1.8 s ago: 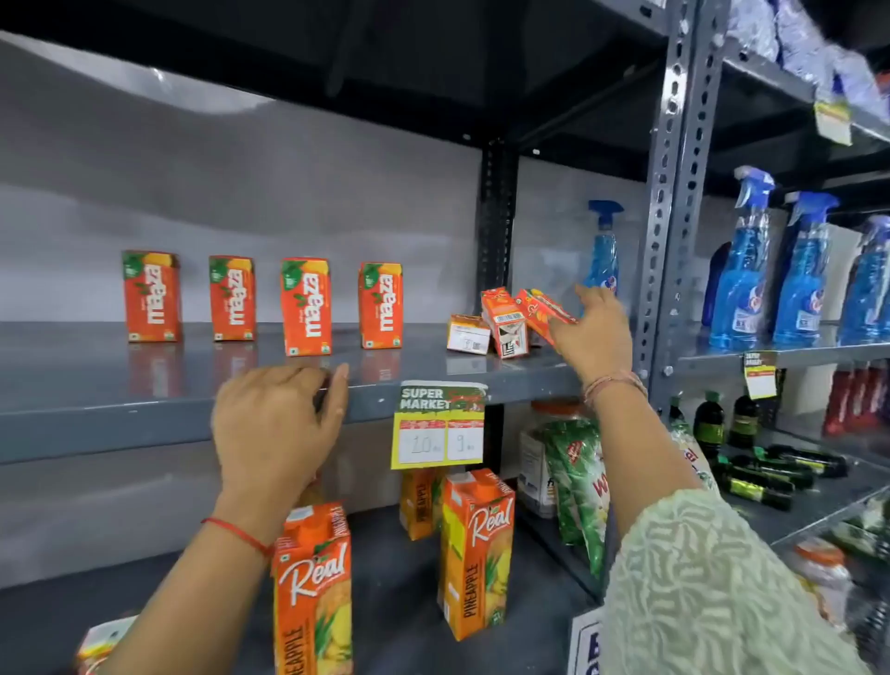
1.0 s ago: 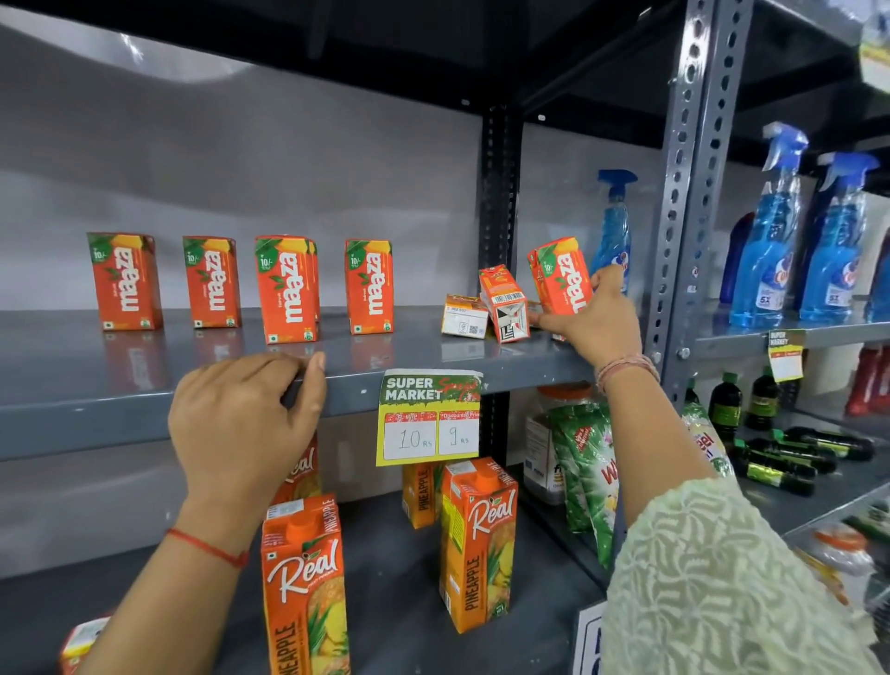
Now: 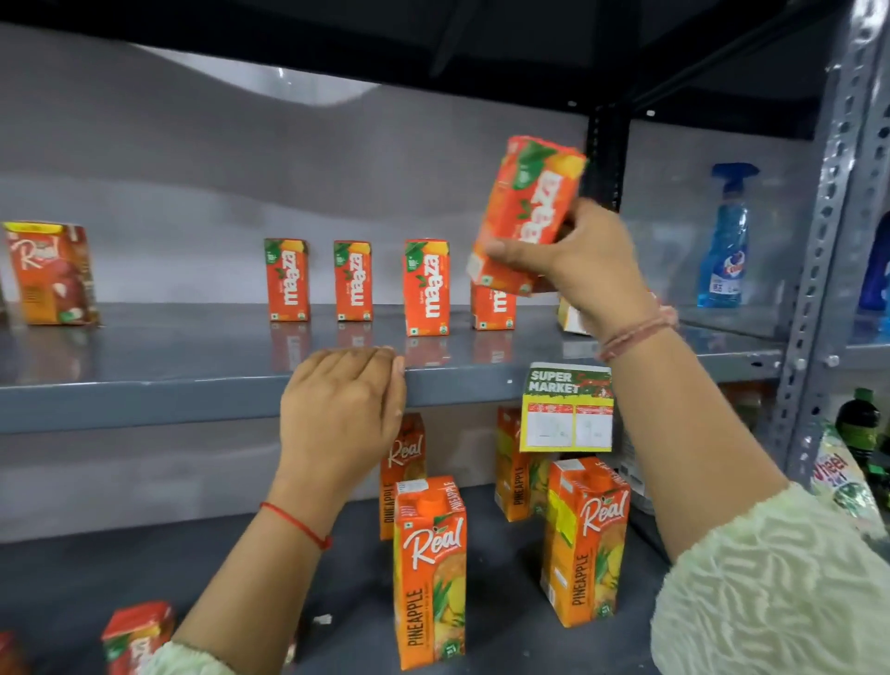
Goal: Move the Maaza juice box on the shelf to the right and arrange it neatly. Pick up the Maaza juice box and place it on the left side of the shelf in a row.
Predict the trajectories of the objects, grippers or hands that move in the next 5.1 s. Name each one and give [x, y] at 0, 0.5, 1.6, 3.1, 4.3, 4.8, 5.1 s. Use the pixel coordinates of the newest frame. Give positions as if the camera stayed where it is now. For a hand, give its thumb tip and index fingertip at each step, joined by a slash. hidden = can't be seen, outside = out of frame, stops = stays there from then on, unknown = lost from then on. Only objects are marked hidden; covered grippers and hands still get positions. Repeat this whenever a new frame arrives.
orange Maaza juice box: [527, 214] [293, 267] [251, 284] [242, 286] stops
orange Maaza juice box: [628, 303] [628, 303] [628, 303] [651, 259] [327, 261] [334, 276] [337, 287]
left hand: [393, 361]/[380, 367] [234, 344]/[229, 378] [241, 349]/[231, 372] [412, 395]/[384, 351] [256, 366]/[248, 363] stops
right hand: [474, 251]/[516, 230] [247, 292]/[289, 280] [228, 312]/[264, 298] [642, 266]/[665, 257] [281, 278]/[331, 247] [303, 298]/[323, 271] [302, 312]/[340, 272]

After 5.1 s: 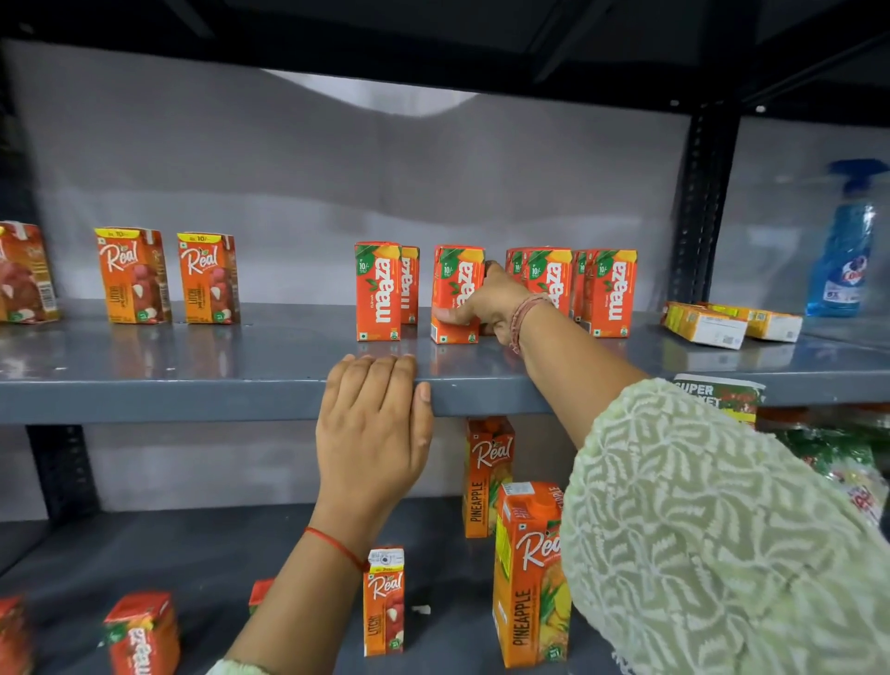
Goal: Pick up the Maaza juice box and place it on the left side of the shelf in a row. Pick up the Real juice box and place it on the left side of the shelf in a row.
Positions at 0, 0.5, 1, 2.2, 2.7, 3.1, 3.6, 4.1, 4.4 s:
small Real litchi juice box: [704, 324] [704, 324] [704, 324] [720, 271] [616, 266] [369, 261] [157, 267] [158, 279] [146, 276]
left hand: [424, 369]/[398, 367] [423, 368]/[398, 368] [441, 370]/[415, 371] [585, 379]/[551, 373] [504, 375]/[483, 369] [182, 358]/[176, 372] outside outside outside
right hand: [430, 317]/[456, 279] [436, 327]/[458, 297] [513, 301]/[515, 281] [748, 292]/[782, 299] [626, 307]/[634, 283] [322, 320]/[345, 284] [41, 316]/[60, 287] [17, 314]/[91, 291] [46, 315]/[106, 290]

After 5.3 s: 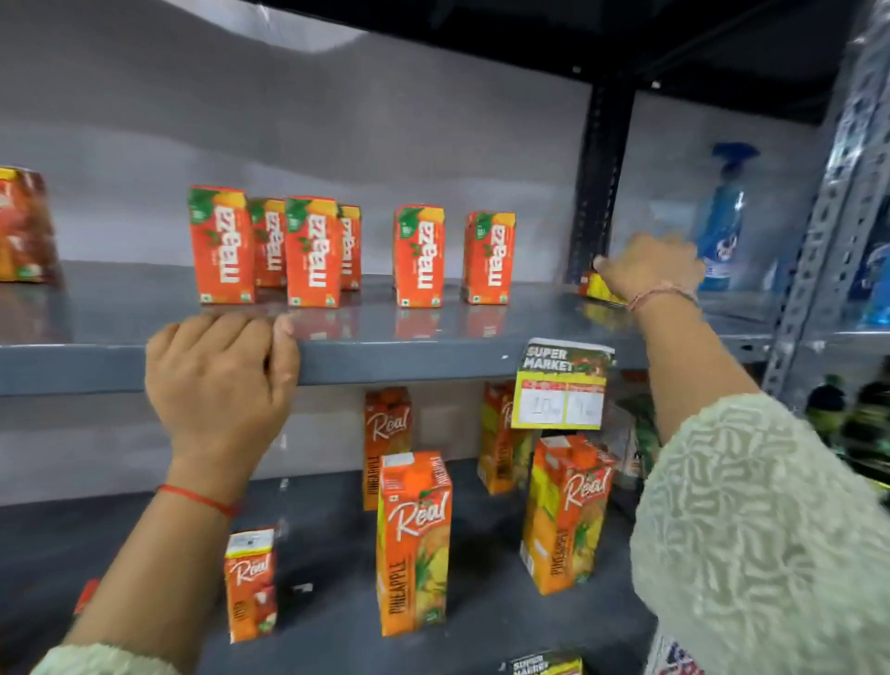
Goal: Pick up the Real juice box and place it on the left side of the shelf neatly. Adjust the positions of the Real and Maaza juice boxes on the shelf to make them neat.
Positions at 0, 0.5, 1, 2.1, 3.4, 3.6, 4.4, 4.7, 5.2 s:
small Real litchi juice box: [604, 287] [620, 291] [605, 271] outside outside outside outside outside outside
left hand: [270, 307]/[256, 350] [266, 310]/[248, 340] [265, 316]/[245, 342] outside outside outside outside outside outside
right hand: [607, 259]/[636, 253] [617, 265]/[644, 266] [590, 286]/[605, 278] outside outside outside outside outside outside

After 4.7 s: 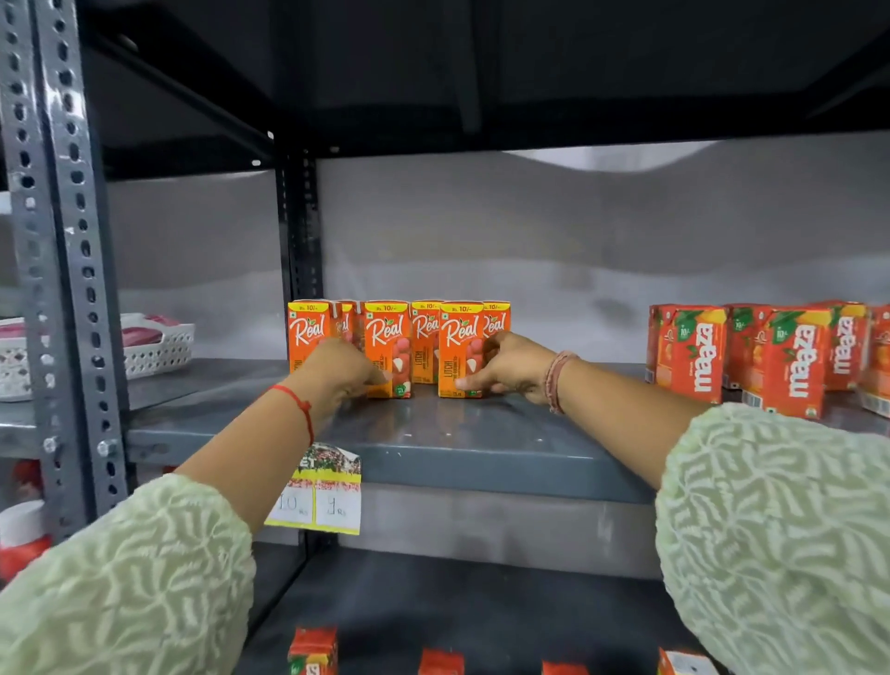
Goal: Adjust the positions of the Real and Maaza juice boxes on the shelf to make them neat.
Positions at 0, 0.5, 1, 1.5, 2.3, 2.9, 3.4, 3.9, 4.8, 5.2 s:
orange Maaza juice box: [690, 353] [690, 353] [690, 353] [690, 353] [702, 359] [686, 358] [714, 358] [716, 357] [733, 352] [733, 352]
orange Maaza juice box: [787, 362] [787, 362] [787, 362] [787, 362] [800, 363] [788, 361] [807, 362] [814, 362] stops
small Real litchi juice box: [387, 349] [402, 348] [408, 347] [414, 348] [395, 349] stops
small Real litchi juice box: [460, 349] [466, 350] [486, 350] stops
orange Maaza juice box: [877, 362] [877, 362] [877, 362] [877, 362] [877, 362] [877, 362] [877, 362] [877, 362] [877, 362] outside
left hand: [380, 376]/[374, 365] [398, 378]/[381, 370] [409, 377]/[401, 368] [414, 379]/[406, 369] [713, 382]/[638, 349] [692, 396]/[653, 364] [720, 390]/[678, 360] [724, 391]/[679, 359] [721, 381]/[678, 372] [841, 396]/[789, 384]
right hand: [452, 390]/[462, 352] [462, 389]/[476, 356] [481, 386]/[498, 369] [492, 378]/[508, 365] [827, 401]/[847, 360] [786, 391]/[788, 369] [817, 383]/[819, 369] [818, 375]/[828, 363] [856, 392]/[877, 397] outside

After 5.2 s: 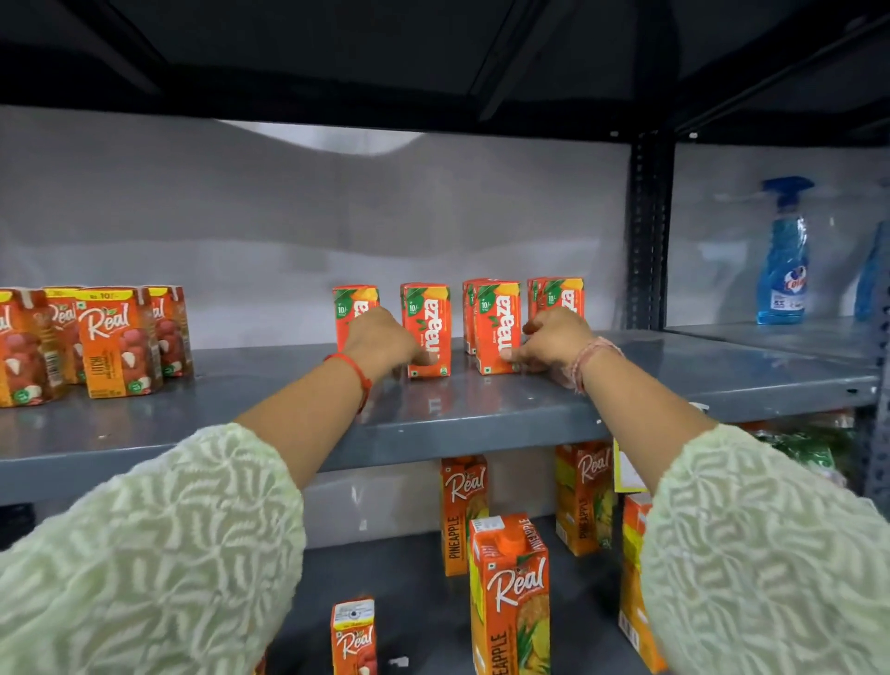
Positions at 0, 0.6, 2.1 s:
left hand: [437, 359]/[408, 352] [435, 355]/[404, 352] [495, 357]/[486, 362]
right hand: [489, 361]/[515, 344] [489, 351]/[514, 338] [573, 349]/[575, 335]

